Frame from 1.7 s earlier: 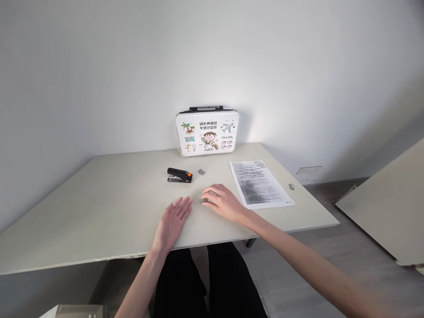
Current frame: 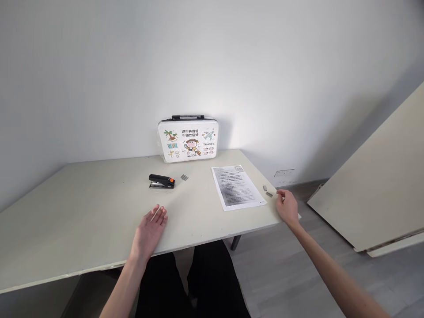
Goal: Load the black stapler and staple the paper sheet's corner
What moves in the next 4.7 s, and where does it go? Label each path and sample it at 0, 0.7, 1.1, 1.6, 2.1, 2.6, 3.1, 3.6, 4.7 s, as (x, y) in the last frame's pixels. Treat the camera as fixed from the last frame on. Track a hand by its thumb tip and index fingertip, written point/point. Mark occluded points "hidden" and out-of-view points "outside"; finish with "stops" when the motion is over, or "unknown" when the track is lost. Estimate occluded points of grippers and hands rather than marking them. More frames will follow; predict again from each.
black stapler with orange button: (162, 181) (162, 181) (162, 181) (162, 181) (162, 181) (163, 179) (218, 205) (224, 210) (224, 209)
printed paper sheet: (237, 186) (236, 188) (212, 213) (167, 235) (153, 231) stops
left hand: (154, 214)/(157, 208) (154, 215)/(157, 210) (167, 212)/(170, 209) (150, 226)/(148, 215) (149, 199)/(146, 189) (162, 181)/(161, 178) (216, 207)/(213, 202) (216, 215)/(212, 213) (187, 182)/(187, 179)
right hand: (281, 195)/(278, 192) (235, 204)/(233, 197) (214, 236)/(210, 222) (188, 243)/(181, 240) (216, 212)/(214, 215) (219, 209)/(214, 212) (236, 196)/(229, 200) (236, 199)/(229, 204) (237, 200)/(230, 205)

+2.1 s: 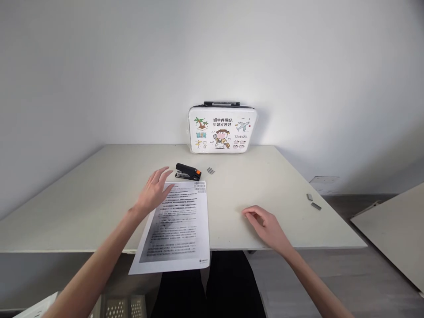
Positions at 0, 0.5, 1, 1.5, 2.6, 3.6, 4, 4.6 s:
black stapler with orange button: (188, 172) (190, 166) (251, 205) (258, 212) stops
gray staple strip: (209, 170) (209, 170) (209, 170) (209, 170) (210, 169) (226, 200) (230, 210) (230, 212)
left hand: (174, 186)/(172, 175) (188, 168)/(187, 165) (251, 209)/(247, 201) (248, 217)/(243, 214) (213, 173)/(213, 170) (232, 203)/(230, 201) (235, 211)/(234, 211) (234, 215)/(231, 213)
right hand: (249, 213)/(244, 216) (253, 211)/(244, 212) (276, 199)/(264, 201) (275, 202)/(262, 206) (276, 204)/(264, 207) (276, 205)/(264, 208) (276, 205)/(264, 208) (274, 207)/(264, 208)

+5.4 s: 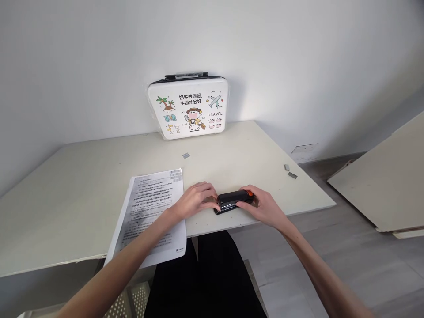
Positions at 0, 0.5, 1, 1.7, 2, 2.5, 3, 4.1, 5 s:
black stapler with orange button: (235, 200) (231, 202) (231, 203) (228, 203) (223, 204) (218, 205) stops
printed paper sheet: (150, 216) (150, 220) (172, 246) (198, 261) (202, 262) stops
left hand: (222, 211)/(217, 203) (164, 173)/(160, 174) (188, 187)/(184, 186) (206, 200)/(198, 195) stops
right hand: (237, 202)/(238, 196) (235, 203)/(236, 197) (234, 206)/(237, 199) (229, 196)/(229, 194) (213, 188)/(213, 194) (207, 191)/(205, 197) (206, 191)/(210, 202) (206, 190)/(208, 198) (206, 189)/(207, 197)

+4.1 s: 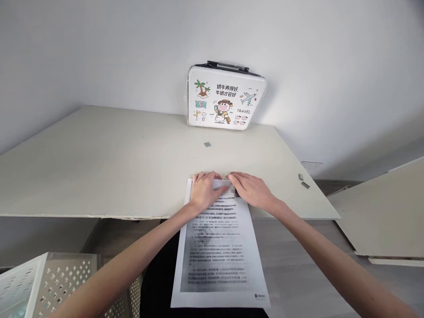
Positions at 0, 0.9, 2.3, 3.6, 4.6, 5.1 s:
black stapler with orange button: (238, 192) (238, 191) hidden (250, 193) (255, 182) (274, 179)
printed paper sheet: (218, 239) (218, 240) (218, 240) (205, 230) (215, 209) (246, 175)
left hand: (227, 187)/(221, 182) (227, 188)/(221, 182) (226, 187)/(221, 183) (213, 180)/(212, 178) (199, 211)/(208, 188) (241, 179)/(238, 162)
right hand: (233, 176)/(228, 184) (233, 175)/(228, 183) (230, 180)/(226, 183) (248, 194)/(247, 192) (255, 185)/(258, 181) (274, 181)/(276, 178)

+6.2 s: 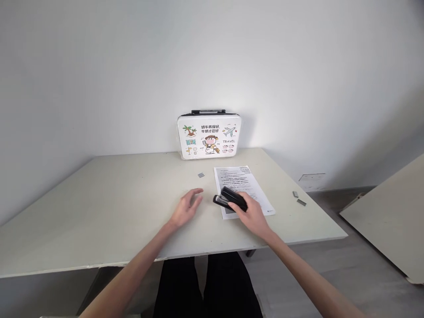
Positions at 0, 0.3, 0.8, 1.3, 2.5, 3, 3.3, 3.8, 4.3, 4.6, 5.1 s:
black stapler with orange button: (231, 200) (201, 200) (197, 200) (197, 200) (199, 199) (196, 197) (195, 199) (200, 193) (199, 194) (198, 194) (198, 198)
left hand: (203, 197)/(203, 191) (176, 184)/(180, 186) (177, 185)/(181, 189) (176, 185)/(181, 189) (168, 184)/(175, 190) (170, 189)/(184, 191) (172, 191)/(185, 191) (176, 189)/(177, 187) (188, 199)/(189, 191) (183, 194)/(184, 190) (169, 188)/(170, 187)
right hand: (231, 202)/(233, 198) (199, 203)/(202, 198) (208, 189)/(203, 192) (210, 191)/(204, 193) (201, 202)/(203, 200) (207, 199)/(198, 201) (202, 200)/(195, 206) (213, 197)/(202, 197) (212, 198)/(202, 197) (212, 199)/(202, 198) (204, 200)/(202, 198)

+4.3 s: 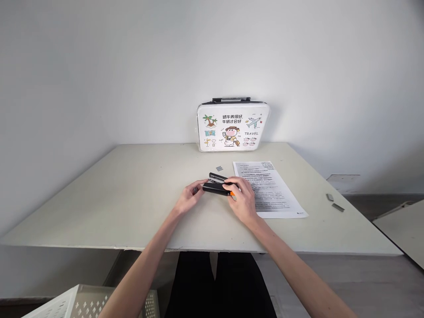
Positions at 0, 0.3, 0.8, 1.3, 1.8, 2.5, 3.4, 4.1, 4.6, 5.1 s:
black stapler with orange button: (218, 185) (217, 186) (217, 190) (205, 175) (199, 166) stops
gray staple strip: hidden hidden hidden (181, 188) (181, 187) (268, 193) (331, 199) (332, 198) (334, 201) (334, 201)
left hand: (207, 190)/(209, 183) (202, 184)/(203, 181) (188, 178)/(188, 177) (179, 182)/(181, 177) (175, 180)/(184, 176) (189, 175)/(196, 180) (206, 181)/(205, 182) stops
right hand: (233, 191)/(223, 190) (233, 192)/(223, 190) (224, 193)/(222, 191) (207, 180)/(210, 178) (189, 181)/(189, 176) (269, 196)/(265, 193) (329, 199)/(328, 196) (327, 201)/(325, 192) (305, 205)/(300, 189) (292, 219)/(285, 200)

